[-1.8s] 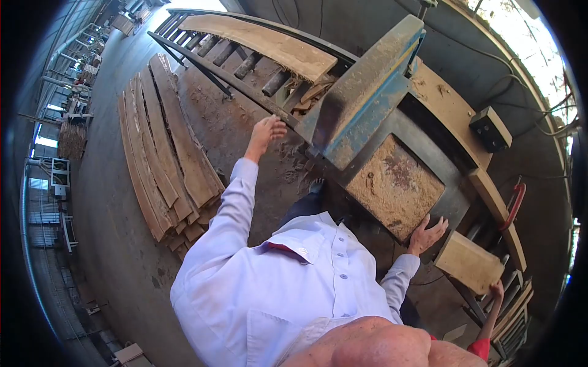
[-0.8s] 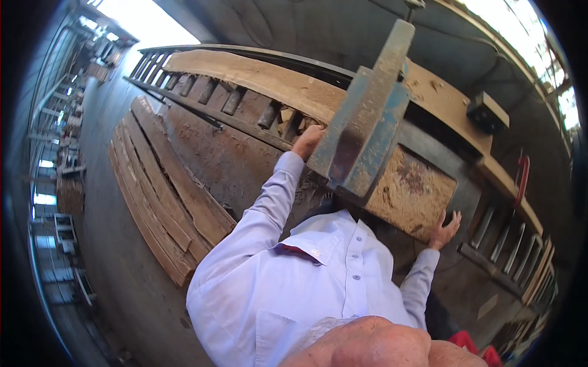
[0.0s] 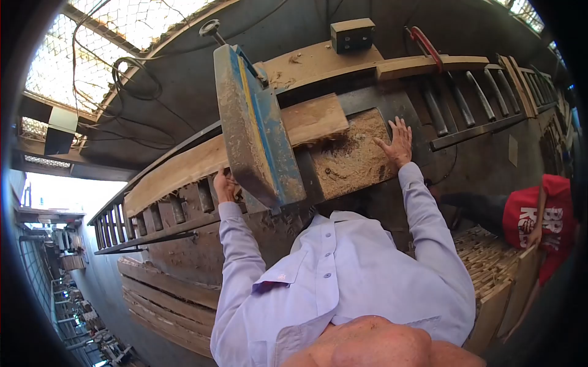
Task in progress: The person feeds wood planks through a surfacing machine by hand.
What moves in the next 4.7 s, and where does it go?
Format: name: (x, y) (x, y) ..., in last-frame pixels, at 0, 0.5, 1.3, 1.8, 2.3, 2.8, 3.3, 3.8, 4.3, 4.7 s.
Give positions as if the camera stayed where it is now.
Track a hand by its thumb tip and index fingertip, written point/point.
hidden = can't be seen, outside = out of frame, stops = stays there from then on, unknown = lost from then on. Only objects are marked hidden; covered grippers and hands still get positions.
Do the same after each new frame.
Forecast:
wide rough-edged wood plank: (217, 154) (220, 150) (213, 151) (214, 153) (225, 146) (233, 143) (237, 144) (185, 169) (186, 167) (228, 149)
short cut wood board: hidden hidden hidden hidden hidden hidden hidden (415, 113) (450, 110) (450, 110)
left hand: (221, 166)/(227, 164) (213, 164)/(220, 163) (215, 167)/(220, 165) (205, 171)/(211, 171) (206, 170)/(211, 171) (206, 171)/(211, 170) (206, 170)/(211, 173) (206, 171)/(215, 176) (208, 170)/(209, 169) (243, 174)/(247, 172)
right hand: (377, 140)/(393, 120) (375, 121)/(390, 108) (381, 111)/(389, 108) (379, 112)/(393, 106) (381, 112)/(393, 107) (351, 128)/(348, 127) (338, 130)/(339, 131) (431, 130)/(430, 123) (397, 135)/(402, 126) (397, 127)/(414, 119)

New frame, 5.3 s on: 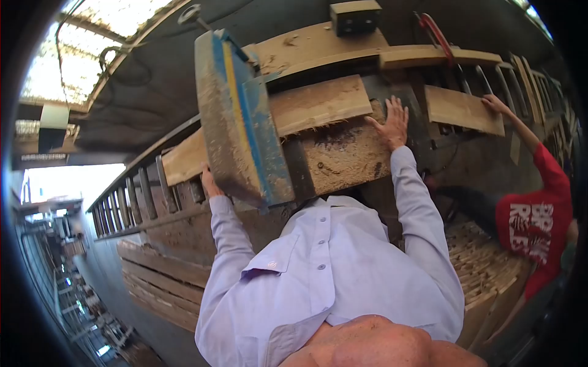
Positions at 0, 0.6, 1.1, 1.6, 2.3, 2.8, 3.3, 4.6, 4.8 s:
wide rough-edged wood plank: (278, 114) (282, 113) (229, 134) (228, 134) (228, 134) (230, 134) (254, 125) (202, 149) (199, 159)
left hand: (203, 163)/(215, 157) (232, 155)/(241, 156) (201, 167)/(209, 169) (198, 170)/(207, 170) (198, 170)/(207, 170) (200, 168)/(210, 168) (201, 167)/(209, 167) (203, 162)/(209, 159) (205, 168)/(211, 165)
right hand: (369, 118)/(390, 99) (375, 105)/(393, 95) (371, 104)/(391, 94) (370, 106)/(386, 96) (371, 105)/(391, 96) (372, 106)/(390, 99) (339, 114)/(339, 114) (404, 135)/(411, 128) (393, 139)/(405, 127)

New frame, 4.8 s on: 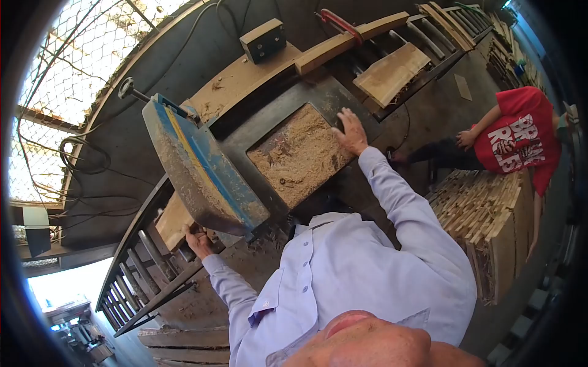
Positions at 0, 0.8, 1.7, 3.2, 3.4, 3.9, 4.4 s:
wide rough-edged wood plank: (176, 218) (294, 164) (325, 96) (314, 124) (314, 124) hidden hidden
left hand: (184, 225)/(189, 221) (278, 202)/(277, 196) (304, 142)/(294, 146) (320, 288)/(317, 285) (334, 314)/(334, 314) (376, 313)/(380, 309) (364, 330)/(368, 326)
right hand: (335, 129)/(340, 113) (350, 119)/(352, 110) (348, 127)/(350, 128) (354, 170)/(355, 162) (348, 220)/(347, 215) (339, 251)/(339, 245) (295, 295)/(296, 290)

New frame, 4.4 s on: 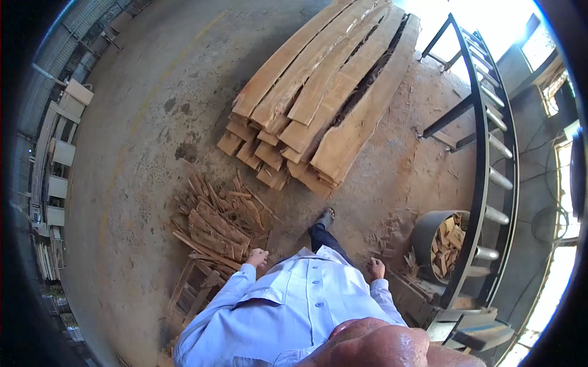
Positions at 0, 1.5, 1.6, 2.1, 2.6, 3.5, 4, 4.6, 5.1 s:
long tapered bark-edged wood plank: (312, 60) (312, 60) (312, 60) (312, 60) (302, 75) (295, 84) (308, 87) (315, 80) (325, 62)
left hand: (268, 251)/(267, 256) (252, 143)/(251, 148) (253, 136)/(253, 142) (257, 116)/(255, 124) (265, 122)/(262, 128) (257, 115)/(255, 121) (271, 122)/(273, 128) (281, 119)/(281, 121) (288, 108)/(291, 111)
right hand: (370, 258)/(369, 259) (355, 201)/(355, 205) (350, 188)/(351, 194) (334, 212)/(334, 219) (325, 198)/(324, 205) (311, 184)/(312, 190) (315, 157)/(316, 163) (310, 186)/(311, 192) (292, 155)/(295, 160)

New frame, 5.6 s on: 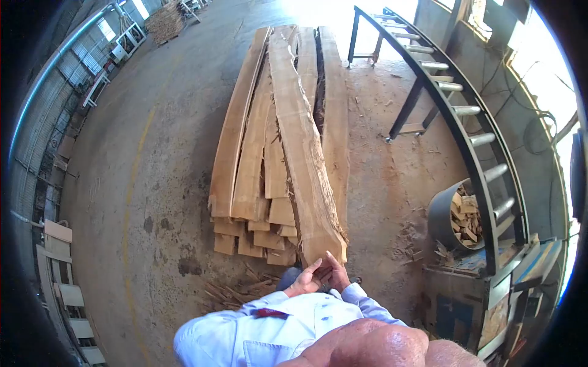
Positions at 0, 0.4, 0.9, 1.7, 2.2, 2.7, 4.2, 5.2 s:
long tapered bark-edged wood plank: (299, 128) (373, 178) (417, 235) (483, 187) (508, 187) (514, 212) (524, 248) (534, 219)
left hand: (319, 261)/(326, 260) (366, 284)/(371, 288) (360, 218)/(360, 222) (406, 194)/(403, 195) (423, 222)/(420, 222) (449, 227)/(445, 225) (509, 207)/(503, 209) (509, 220)/(503, 220)
right hand: (330, 256)/(322, 258) (419, 289)/(415, 285) (447, 361)/(439, 360) (491, 332)/(480, 340) (489, 339)/(478, 348) (475, 351)/(462, 359) (512, 344)/(507, 334) (509, 330)/(505, 337)

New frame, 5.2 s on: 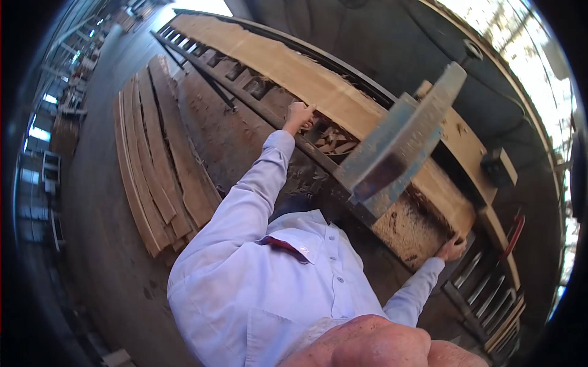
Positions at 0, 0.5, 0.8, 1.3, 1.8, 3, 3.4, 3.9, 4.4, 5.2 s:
long tapered bark-edged wood plank: (312, 84) (286, 70) (278, 65) (281, 61) (305, 77) (288, 61) (288, 56) (284, 59) (292, 70) (296, 73)
left hand: (315, 107)/(310, 113) (313, 88)/(293, 78) (314, 86)/(293, 76) (296, 71)/(278, 62) (264, 56)/(248, 53) (329, 88)/(313, 95) (345, 79)/(327, 83) (365, 128)/(349, 129) (320, 93)/(308, 101) (309, 91)/(283, 95)
right hand: (459, 230)/(466, 238) (460, 229)/(466, 235) (460, 226)/(461, 234) (448, 206)/(449, 210) (414, 192)/(419, 190) (453, 256)/(461, 261) (458, 256)/(464, 262) (458, 256)/(463, 262) (456, 254)/(463, 258) (455, 253)/(461, 257)

